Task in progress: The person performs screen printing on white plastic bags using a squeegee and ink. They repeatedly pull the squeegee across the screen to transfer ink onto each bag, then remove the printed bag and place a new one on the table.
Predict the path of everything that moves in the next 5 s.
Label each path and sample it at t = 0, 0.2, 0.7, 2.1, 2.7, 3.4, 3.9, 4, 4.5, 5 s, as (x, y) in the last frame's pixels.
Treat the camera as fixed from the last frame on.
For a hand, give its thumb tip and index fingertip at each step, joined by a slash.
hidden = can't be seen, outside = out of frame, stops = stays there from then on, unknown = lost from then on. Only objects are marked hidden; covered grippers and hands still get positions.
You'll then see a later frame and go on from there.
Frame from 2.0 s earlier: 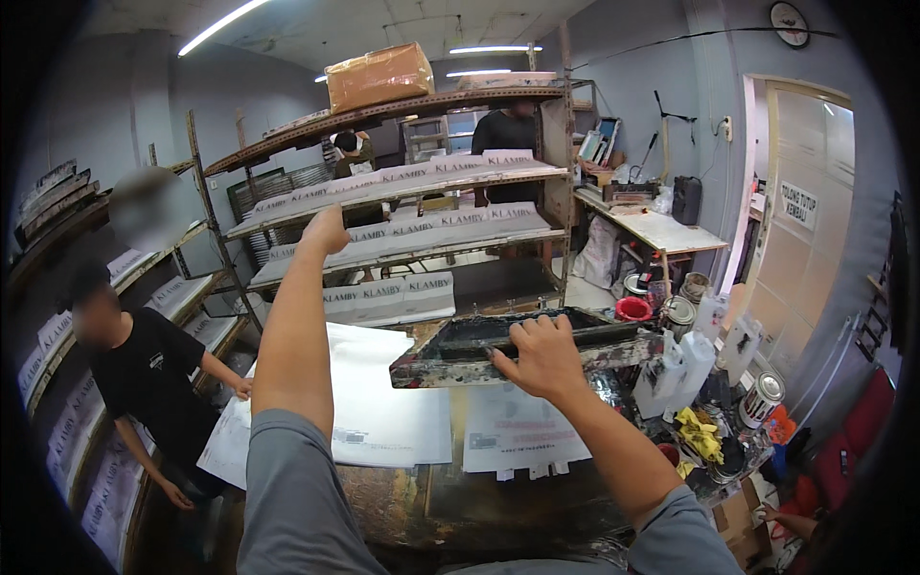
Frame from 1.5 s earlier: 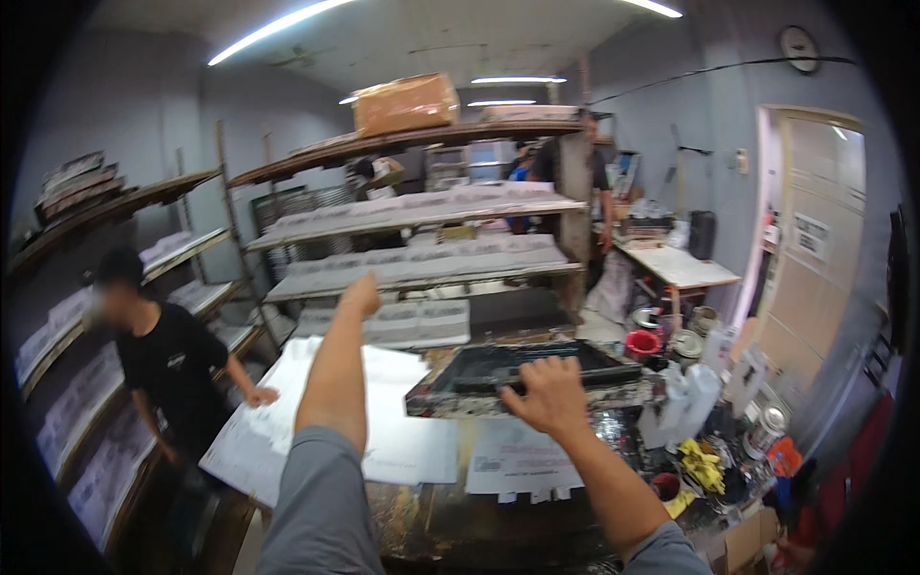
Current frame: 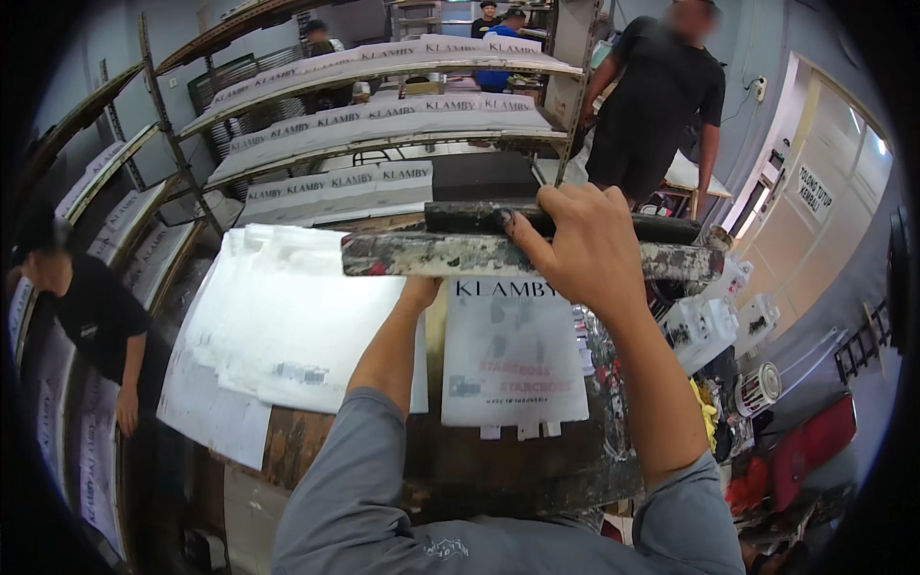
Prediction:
wooden screen printing frame: (532, 254) (524, 232) (541, 223) (523, 225) (550, 233) (540, 229) (532, 238) (528, 267) (517, 330) (506, 339)
black squeegee: (561, 224) (559, 201) (565, 192) (560, 197) (569, 191) (554, 204) (561, 196) (558, 233) (526, 426) (507, 252)
white plastic bag: (512, 349) (512, 353) (475, 325) (284, 347) (284, 347) (284, 347) (284, 347) (284, 347) hidden hidden
white plastic bag: (313, 323) (313, 323) (313, 323) (367, 330) (515, 342) (517, 337) (517, 342) stops
left hand: (439, 274)/(439, 264) (454, 265)/(448, 247) (382, 267)/(381, 266) (420, 371)/(419, 350) (555, 391)/(555, 370) (486, 413)/(480, 386) (472, 384)/(453, 353) (423, 351)/(374, 314) (435, 457)/(396, 422) (440, 466)/(389, 421)
right hand: (518, 220)/(551, 217) (515, 202)/(556, 205) (513, 193)/(551, 196) (515, 192)/(550, 194) (505, 181)/(547, 199) (509, 169)/(561, 211) (506, 193)/(540, 182) (506, 232)/(542, 184) (503, 443)/(512, 426) (488, 261)/(501, 253)

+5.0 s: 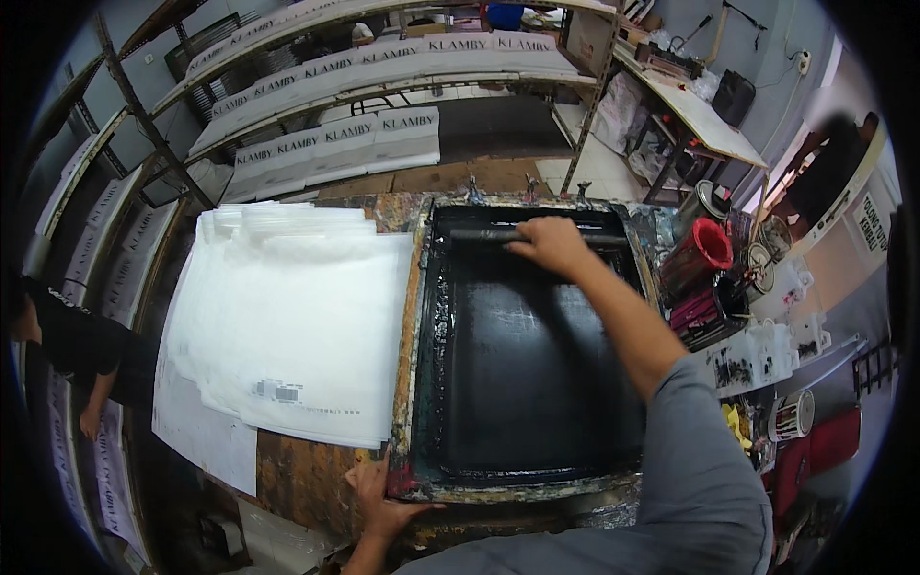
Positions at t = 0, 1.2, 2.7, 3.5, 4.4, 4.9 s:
wooden screen printing frame: (529, 352) (579, 313) (612, 334) (624, 283) (545, 360) (531, 354)
black squeegee: (532, 237) (657, 272) (665, 264) hidden (551, 463) (537, 259)
white plastic bag: (309, 331) (309, 331) (454, 355) (542, 361) hidden hidden
left hand: (447, 504)/(389, 452) (358, 327)/(323, 275) (514, 409)/(518, 367) (484, 436)/(469, 391) (448, 487)/(398, 437) (444, 507)/(394, 461)
right hand: (508, 249)/(524, 237) (600, 276)/(650, 265) (588, 235)/(641, 215) (608, 175)/(665, 202) (519, 478)/(537, 459) (506, 271)/(523, 257)

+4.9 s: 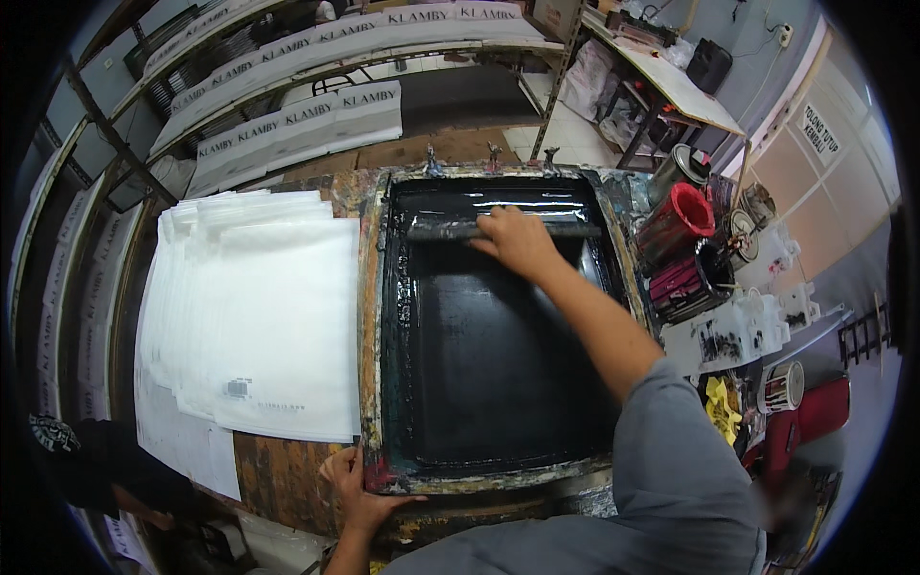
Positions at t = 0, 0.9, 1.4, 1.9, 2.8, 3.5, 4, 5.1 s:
wooden screen printing frame: (503, 331) (536, 365) (537, 254) (537, 210) (562, 309) (617, 255) (587, 318) (500, 329)
black squeegee: (503, 230) (557, 450) (840, 260) (838, 205) (645, 221) (654, 229) (662, 235) (504, 197)
white plastic bag: hidden hidden (549, 436) (460, 371) (217, 488) (217, 488) (217, 488) hidden
white plastic bag: (273, 323) (273, 323) (273, 323) (273, 323) (432, 350) (526, 346) (531, 392) hidden
left hand: (426, 497)/(370, 452) (394, 476)/(331, 420) (403, 227)/(393, 213) (305, 288)/(301, 304) (497, 390)/(497, 343) (495, 400)/(478, 355) (441, 406)/(405, 360) (428, 503)/(362, 442)
right hand: (471, 245)/(488, 229) (518, 468)/(546, 443) (555, 136)/(657, 159) (553, 48)/(640, 134) (525, 191)/(622, 164) (572, 127)/(650, 169) (550, 172)/(626, 168) (472, 208)/(487, 196)

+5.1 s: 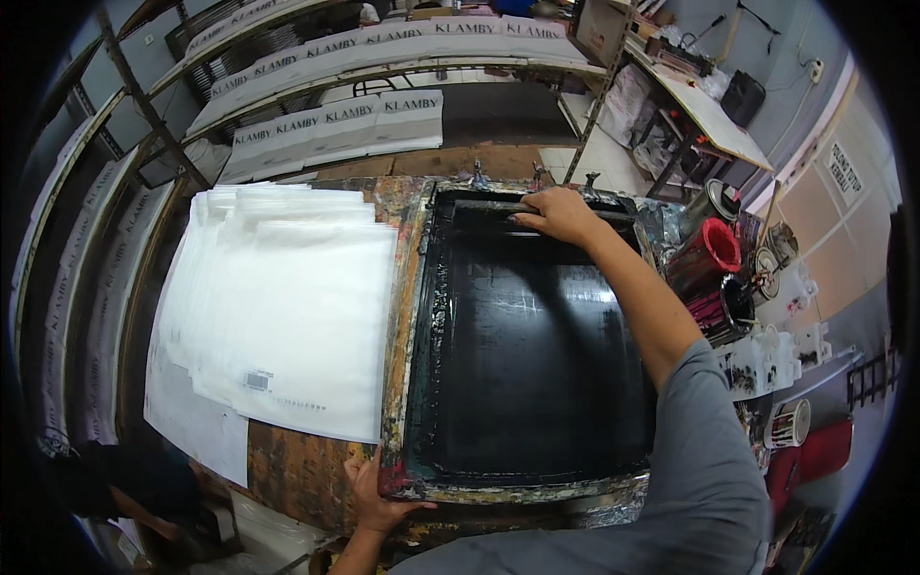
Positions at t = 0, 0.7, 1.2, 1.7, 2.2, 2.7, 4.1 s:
wooden screen printing frame: (529, 345) (549, 361) (610, 277) (586, 246) (597, 342) (646, 293) (546, 354)
black squeegee: (543, 217) (569, 463) (703, 193) (685, 173) (688, 282) (710, 213) (547, 463)
white plastic bag: hidden hidden (562, 440) (478, 384) (232, 399) (292, 537) (292, 537)
white plastic bag: (295, 323) (295, 323) (295, 323) (295, 323) (295, 323) (514, 352) hidden
left hand: (439, 508)/(380, 443) (439, 480)/(370, 426) (444, 243)/(438, 234) (335, 296)/(334, 305) (200, 397)/(171, 394) (562, 418)/(570, 364) (436, 485)/(391, 433)
right hand: (512, 225)/(527, 215) (537, 479)/(557, 454) (669, 170)/(703, 182) (677, 146)/(689, 138) (645, 278)/(676, 238) (628, 212)/(656, 193) (518, 482)/(533, 462)

